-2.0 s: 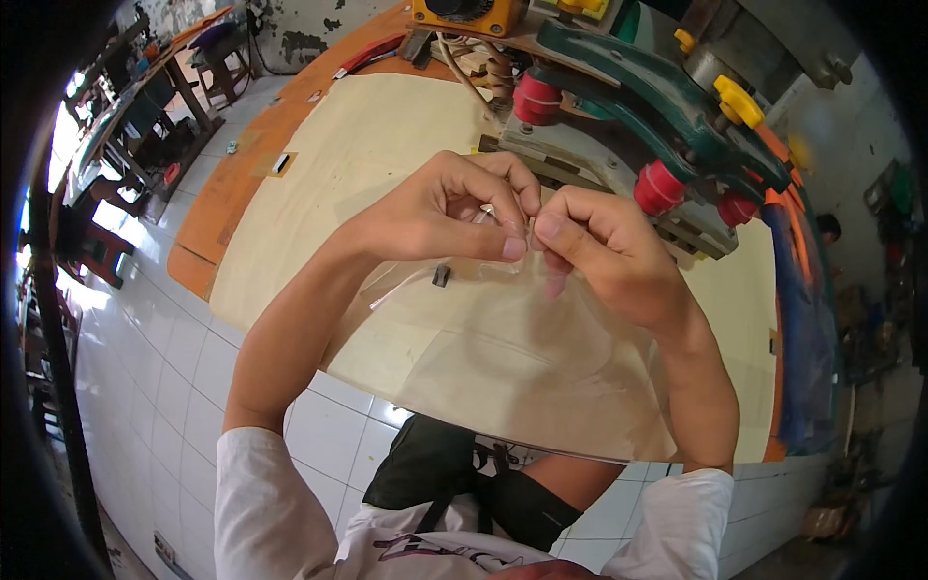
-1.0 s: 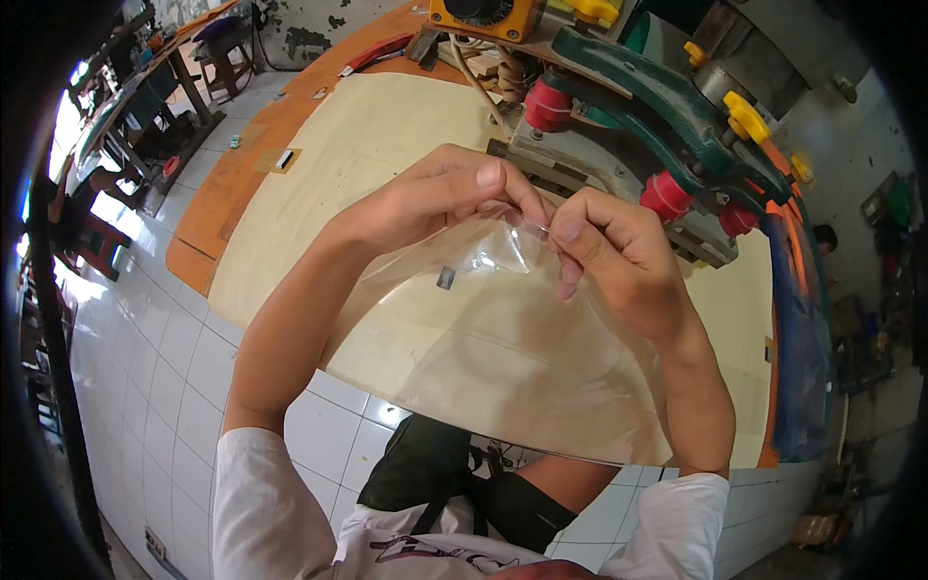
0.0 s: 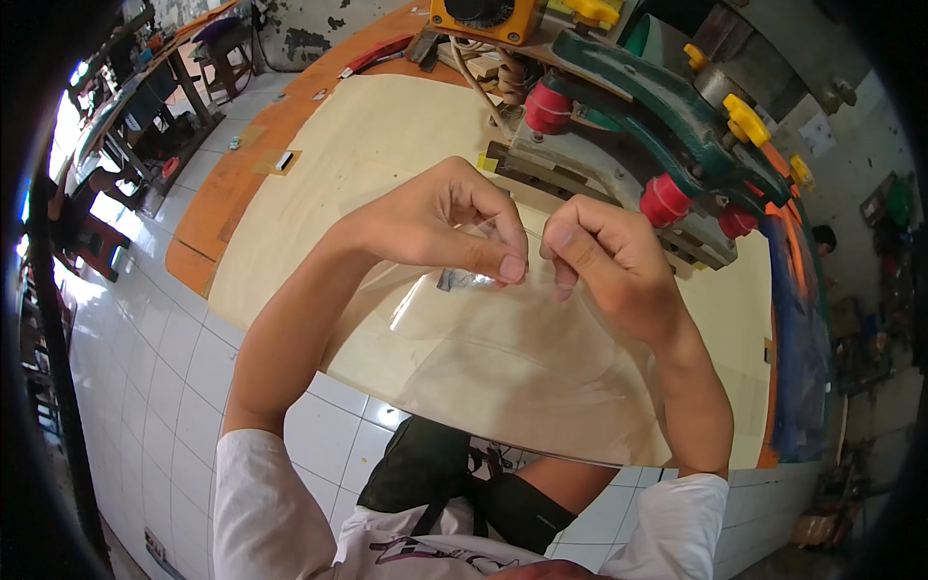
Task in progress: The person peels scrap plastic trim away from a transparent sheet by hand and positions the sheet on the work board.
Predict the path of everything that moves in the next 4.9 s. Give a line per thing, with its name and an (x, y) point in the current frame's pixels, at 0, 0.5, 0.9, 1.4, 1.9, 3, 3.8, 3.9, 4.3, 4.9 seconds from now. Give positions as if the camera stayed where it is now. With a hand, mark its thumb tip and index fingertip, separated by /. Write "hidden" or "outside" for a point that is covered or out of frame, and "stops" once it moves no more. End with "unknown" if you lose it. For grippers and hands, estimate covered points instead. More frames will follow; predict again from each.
left hand: (513, 278)/(511, 271) (514, 272)/(509, 269) (509, 263)/(502, 260) (502, 257)/(501, 254) (498, 256)/(499, 255) (505, 277)/(507, 273) (505, 242)/(504, 246) (499, 229)/(496, 233) (464, 189)/(465, 194) (509, 265)/(516, 256)
right hand: (552, 227)/(547, 255) (571, 215)/(553, 250) (575, 237)/(562, 255) (574, 233)/(571, 261) (564, 247)/(567, 260) (551, 233)/(550, 274) (568, 244)/(568, 258) (577, 244)/(576, 258) (616, 259)/(616, 261) (624, 294)/(618, 309)

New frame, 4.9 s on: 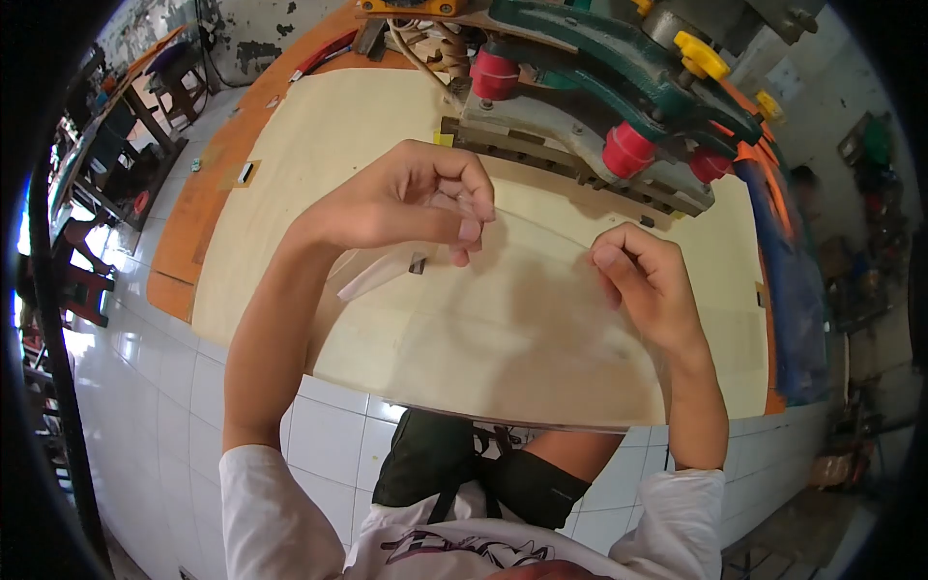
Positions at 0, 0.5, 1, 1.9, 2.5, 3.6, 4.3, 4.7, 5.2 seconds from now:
transparent plastic sheet: (505, 325) (509, 318) (509, 327) (514, 338) (517, 344) (531, 351) (520, 354) (522, 352) (524, 337)
left hand: (470, 235)/(476, 226) (481, 229)/(479, 228) (478, 236)/(475, 238) (496, 253)/(507, 251) (494, 262)/(504, 255) (510, 276)/(516, 272) (520, 282)/(511, 283) (521, 283)/(515, 279) (506, 246)/(493, 246)
right hand: (598, 251)/(595, 267) (586, 259)/(592, 264) (568, 268)/(576, 270) (557, 282)/(571, 276) (559, 281)/(571, 280) (562, 291)/(570, 287) (553, 292)/(561, 288) (556, 281)/(566, 283) (588, 262)/(590, 261)

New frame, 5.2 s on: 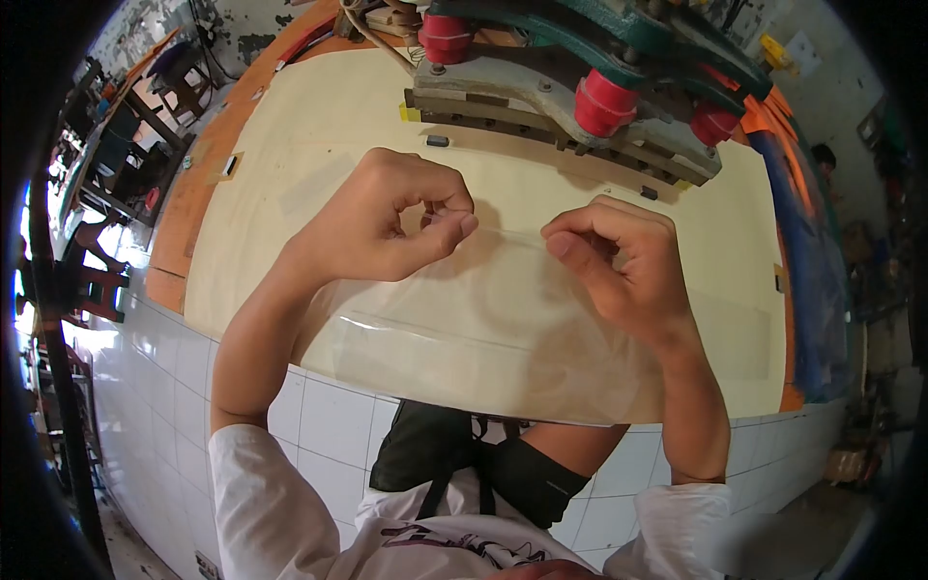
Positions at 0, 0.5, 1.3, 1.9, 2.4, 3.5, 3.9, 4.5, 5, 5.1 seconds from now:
transparent plastic sheet: (481, 326) (484, 332) (483, 320) (482, 330) (493, 323) (509, 317) (512, 314) (508, 314) (505, 299) (509, 296)
left hand: (457, 222)/(445, 224) (464, 244)/(464, 241) (443, 212)/(440, 217) (480, 255)/(484, 248) (470, 227)/(465, 230) (452, 220)/(444, 229) (452, 217)/(442, 226) (473, 218)/(462, 220) (426, 174)/(425, 182) (425, 171)/(424, 180)
right hand: (558, 238)/(563, 236) (540, 245)/(552, 242) (579, 241)/(583, 239) (548, 255)/(558, 252) (587, 247)/(588, 252) (623, 251)/(617, 248) (623, 245)/(626, 249) (619, 254)/(626, 259) (727, 219)/(713, 217) (744, 217)/(727, 213)

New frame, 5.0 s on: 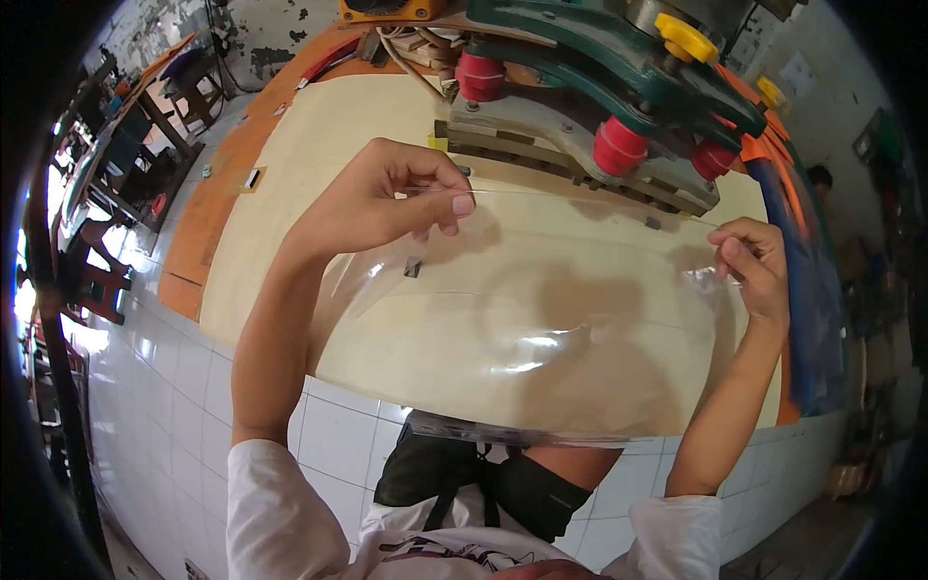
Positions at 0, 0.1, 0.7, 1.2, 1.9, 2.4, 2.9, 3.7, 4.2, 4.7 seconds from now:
transparent plastic sheet: (529, 319) (533, 316) (552, 317) (549, 313) (540, 317) (524, 301) (543, 299) stops
left hand: (466, 204)/(462, 211) (466, 202)/(462, 209) (453, 198)/(461, 207) (449, 194)/(459, 200) (453, 198)/(459, 203) (388, 151)/(395, 160) (371, 140)/(372, 153) (366, 132)/(363, 148) stops
right hand: (723, 246)/(711, 245) (738, 244)/(724, 241) (770, 237)/(754, 236) (760, 234)/(745, 234) unknown

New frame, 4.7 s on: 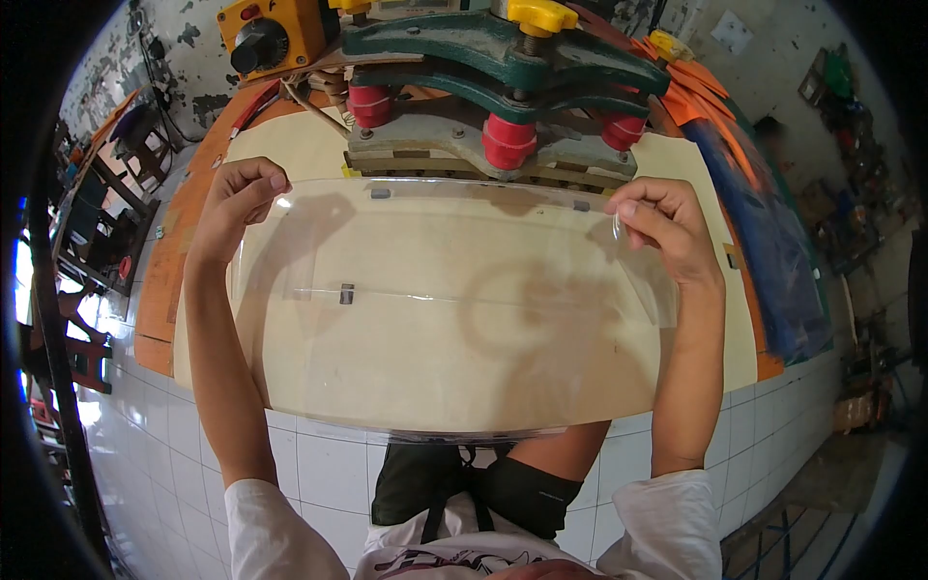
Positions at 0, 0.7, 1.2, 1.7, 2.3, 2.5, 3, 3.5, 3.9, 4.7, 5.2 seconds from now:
left hand: (278, 177)/(281, 191) (276, 176)/(280, 189) (277, 174)/(280, 188) (276, 173)/(282, 186) (279, 178)/(283, 188) (280, 179)/(284, 189) (280, 171)/(283, 183) (289, 163)/(292, 179) (290, 160)/(295, 174) (289, 170)/(273, 165) (287, 166)/(279, 172)
right hand: (623, 208)/(610, 212) (625, 196)/(613, 205) (641, 197)/(634, 205) (642, 197)/(657, 224) (648, 193)/(639, 202) (646, 189)/(633, 175) (619, 205)/(622, 214) (631, 188)/(630, 207) (631, 187)/(632, 209) (637, 194)/(643, 215) (635, 190)/(648, 214)

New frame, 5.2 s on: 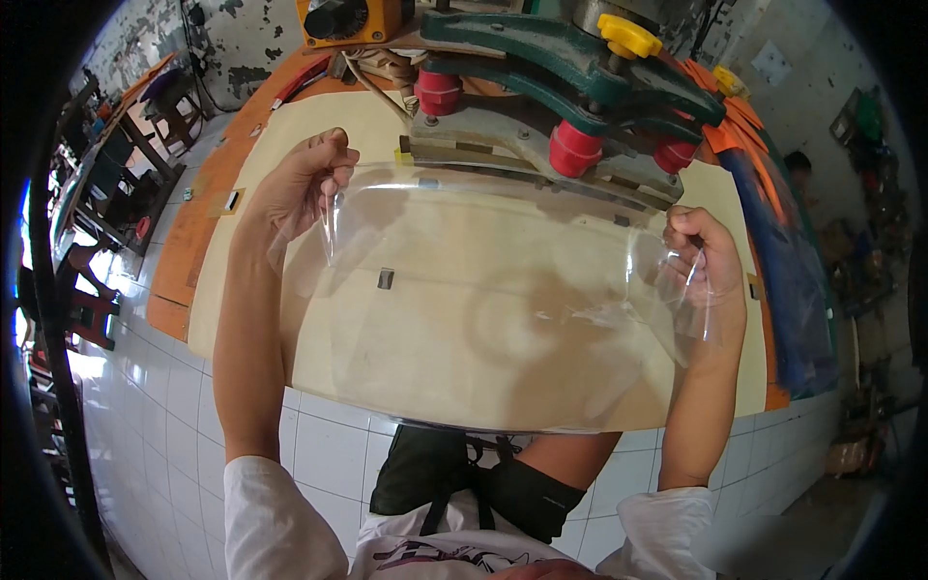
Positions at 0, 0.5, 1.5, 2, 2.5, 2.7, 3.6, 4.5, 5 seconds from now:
transparent plastic sheet: (493, 296) (491, 296) (487, 292) (492, 293) (514, 297) (519, 299) (511, 300) (486, 305) (490, 305)
left hand: (343, 141)/(334, 146) (348, 144)/(339, 144) (349, 132)/(329, 138) (353, 133)/(332, 137) (372, 142)/(345, 149) (378, 146)/(353, 150) (354, 152)/(324, 154) (340, 170)/(320, 155) (348, 165)/(328, 150)
right hand: (681, 213)/(690, 237) (678, 209)/(686, 237) (686, 207)/(691, 231) (686, 207)/(694, 231) (709, 208)/(716, 234) (717, 207)/(722, 232) (729, 221)/(735, 249) (729, 215)/(731, 239) (730, 212)/(732, 237)

